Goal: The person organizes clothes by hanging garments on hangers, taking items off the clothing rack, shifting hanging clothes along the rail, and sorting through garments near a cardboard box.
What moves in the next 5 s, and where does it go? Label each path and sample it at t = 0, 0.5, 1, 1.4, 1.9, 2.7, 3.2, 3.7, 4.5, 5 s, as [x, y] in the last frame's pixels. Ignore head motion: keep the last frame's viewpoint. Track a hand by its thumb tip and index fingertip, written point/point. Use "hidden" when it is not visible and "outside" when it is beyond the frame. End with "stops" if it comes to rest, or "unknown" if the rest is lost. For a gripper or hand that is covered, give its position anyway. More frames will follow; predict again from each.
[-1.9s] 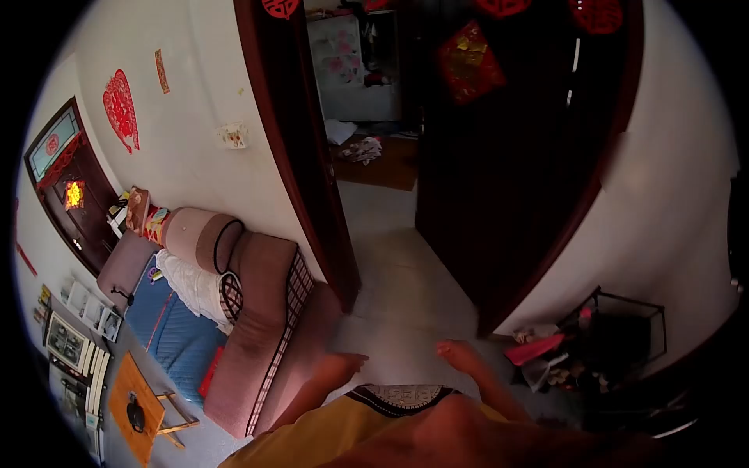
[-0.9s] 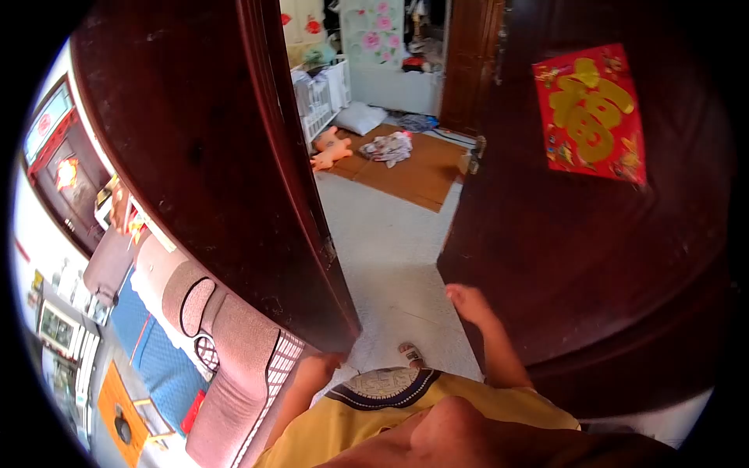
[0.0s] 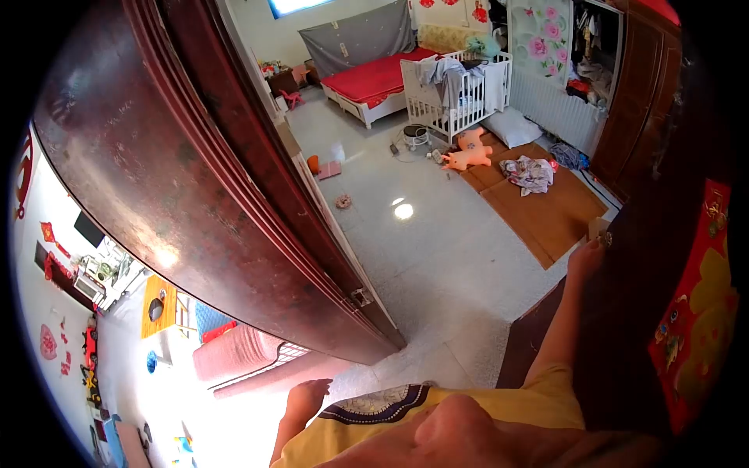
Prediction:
dark red wooden door: [632, 292] [638, 282] [637, 283] [640, 299] [668, 308] [658, 340] hidden hidden hidden hidden
left hand: [321, 390]/[330, 383] [337, 387]/[348, 380] [356, 369]/[367, 360] [422, 330]/[433, 322] [511, 236]/[516, 238] [463, 181]/[467, 182] [441, 148]/[443, 150] [405, 121]/[408, 122] [356, 117]/[357, 119] [353, 120]/[353, 122]
right hand: [587, 243]/[592, 241] [588, 245]/[595, 239] [587, 251]/[591, 239] [591, 250]/[593, 242] [608, 257]/[615, 248] [591, 245]/[598, 249] [526, 223]/[530, 229] [454, 133]/[456, 137] [402, 124]/[402, 126] [381, 125]/[378, 128]

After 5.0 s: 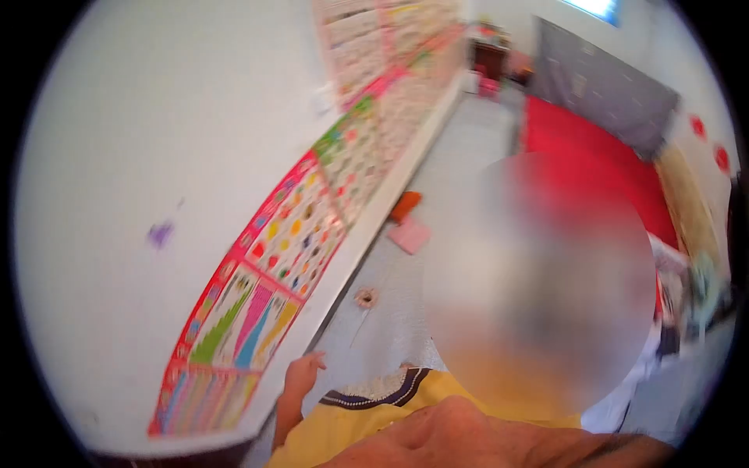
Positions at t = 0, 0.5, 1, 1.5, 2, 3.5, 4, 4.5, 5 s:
left hand: [319, 361]/[324, 355] [275, 446]/[274, 434] outside outside outside unknown
right hand: [434, 339]/[433, 331] [365, 379]/[361, 372] outside outside outside unknown

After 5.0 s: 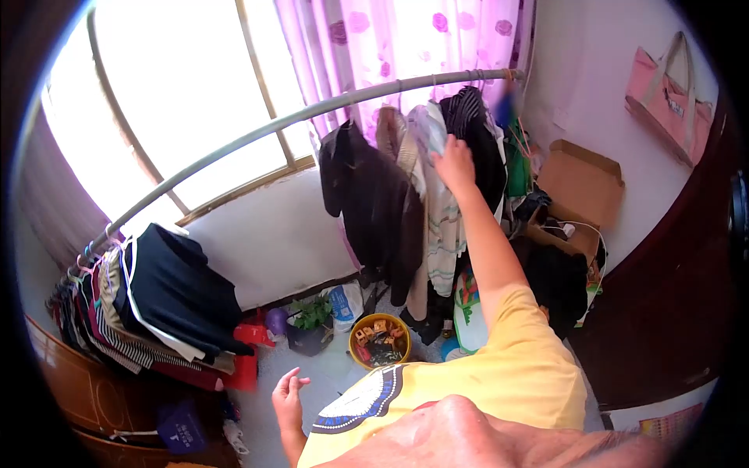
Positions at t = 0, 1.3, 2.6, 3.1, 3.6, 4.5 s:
light beige trousers on a hanger: [412, 199] [420, 171] [377, 316] [342, 318] [292, 351] [221, 413]
dark jacket: [369, 205] [369, 205] [369, 205] [369, 205] [392, 191] [400, 213]
white shirt with teal stripes: [440, 205] [463, 145] [381, 151] stops
left hand: [294, 377]/[299, 370] [322, 314]/[324, 308] [340, 294]/[343, 263] [278, 303]/[290, 302] [211, 360]/[224, 355] [173, 408]/[182, 407]
right hand: [437, 151]/[451, 141] [432, 139]/[440, 130] [403, 339]/[400, 317] [374, 179]/[387, 151] [448, 147]/[451, 146] [230, 393]/[224, 390]

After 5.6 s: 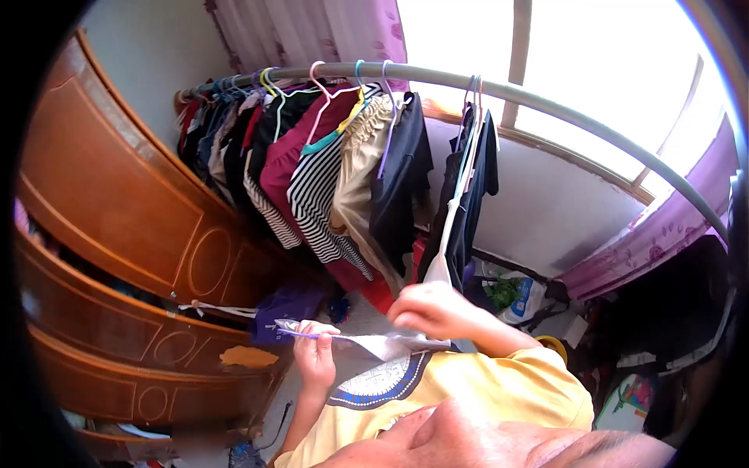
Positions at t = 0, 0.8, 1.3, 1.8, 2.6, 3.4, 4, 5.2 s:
light beige trousers on a hanger: [380, 345] [389, 312] [469, 396] [527, 303] [531, 188] [558, 187] stops
dark printed T-shirt: [474, 193] [474, 193] [474, 193] [474, 193] [474, 193] [511, 239] [519, 157] hidden
white T-shirt: [445, 240] [449, 263] [449, 263] [449, 263] [449, 263] [449, 263] [478, 227] [508, 194]
black garment: [442, 211] [442, 211] [442, 211] [442, 211] [442, 211] [423, 195] [405, 190] [381, 152]
navy garment on a purple hanger: [400, 175] [400, 175] [400, 175] [400, 175] [400, 175] [400, 175] [400, 175] [399, 158]
left hand: [329, 332]/[335, 334] [352, 299]/[367, 289] [345, 271]/[355, 271] [394, 232]/[407, 232] [454, 213]/[442, 181] [394, 187]/[400, 167] [395, 190]/[400, 159] [372, 198]/[370, 173]
right hand: [399, 320]/[397, 315] [441, 356]/[444, 345] [518, 437]/[526, 431] [559, 298]/[574, 273] [561, 186]/[582, 174] [554, 220]/[552, 223] [502, 203]/[508, 196] [461, 230]/[457, 217]

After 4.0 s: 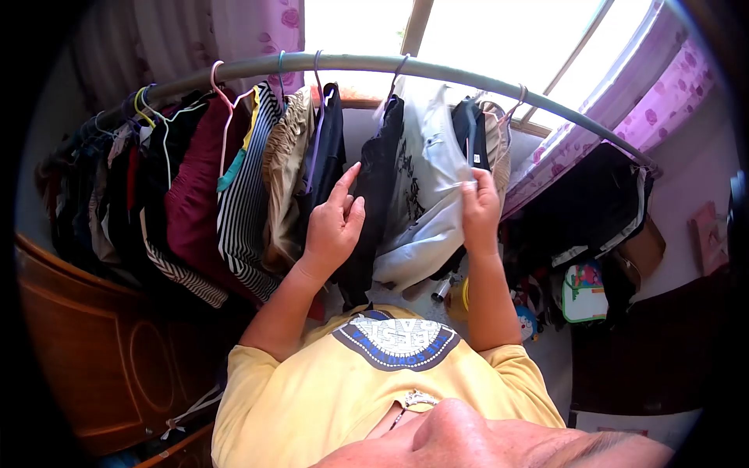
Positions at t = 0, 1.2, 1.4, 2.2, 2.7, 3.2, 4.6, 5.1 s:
white T-shirt: [431, 205] [478, 205] stops
black garment: [374, 199] [451, 176] stops
navy garment on a purple hanger: [326, 158] [327, 159] [364, 167] [393, 136] [393, 136] hidden hidden hidden
khaki elastic-waist shorts: [288, 175] [288, 175] [288, 175] [345, 165] [392, 189] [394, 184] [411, 170] [411, 170]
black-and-white striped top with teal trim: [246, 199] [246, 199] [246, 199] [246, 199] [255, 205] [276, 176] [327, 205] [344, 200]
maroon shorts: [197, 193] [197, 193] [197, 193] [197, 193] [197, 193] [197, 193] [281, 178] [308, 211]
left hand: [360, 202]/[355, 164] [323, 216]/[308, 188] [375, 220]/[367, 191] [378, 226]/[365, 198] [220, 224]/[211, 201] [266, 220]/[263, 194] [294, 228]/[289, 202] [301, 256]/[297, 226]
right hand: [465, 181]/[465, 173] [463, 224]/[463, 215] [434, 228]/[428, 223] [366, 198]/[377, 163] [433, 172]/[426, 162] [436, 177]/[439, 172] [315, 231]/[308, 216] [346, 241]/[340, 226]

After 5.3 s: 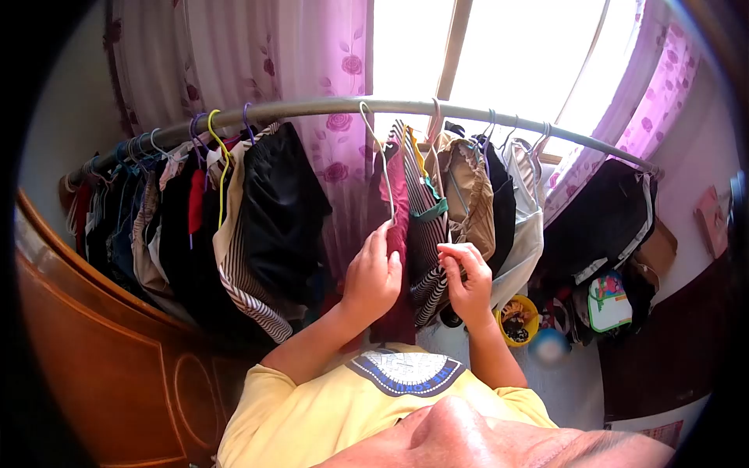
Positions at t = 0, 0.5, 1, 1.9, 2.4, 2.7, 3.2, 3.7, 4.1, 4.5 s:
black-and-white striped top with teal trim: [426, 222] [442, 214] stops
maroon shorts: [392, 222] [416, 251] [412, 249] [395, 208] stops
black satin shorts: [284, 211] [284, 211] [284, 211] [274, 232] [288, 213] [317, 203] [395, 275] [412, 312] [443, 364] [459, 352]
purple wire hanger: [250, 131] [250, 131] [250, 133] [248, 137] [241, 122] [299, 161] [414, 242] [462, 329] [496, 374] [495, 379]
left hand: [391, 253]/[386, 222] [416, 232]/[407, 196] [422, 263]/[414, 233] [224, 221]/[237, 214] [233, 209]/[244, 198] [346, 273]/[336, 259] [349, 242]/[323, 205] [386, 254]/[399, 236] [421, 326]/[450, 315] [469, 306]/[471, 301]
right hand: [448, 257]/[444, 246] [478, 261]/[471, 255] [484, 268]/[484, 252] [399, 295]/[390, 291] [388, 270]/[378, 265] [361, 248]/[368, 209] [411, 278]/[415, 259] [453, 335]/[452, 313] [496, 381]/[486, 372] [512, 391]/[508, 379]

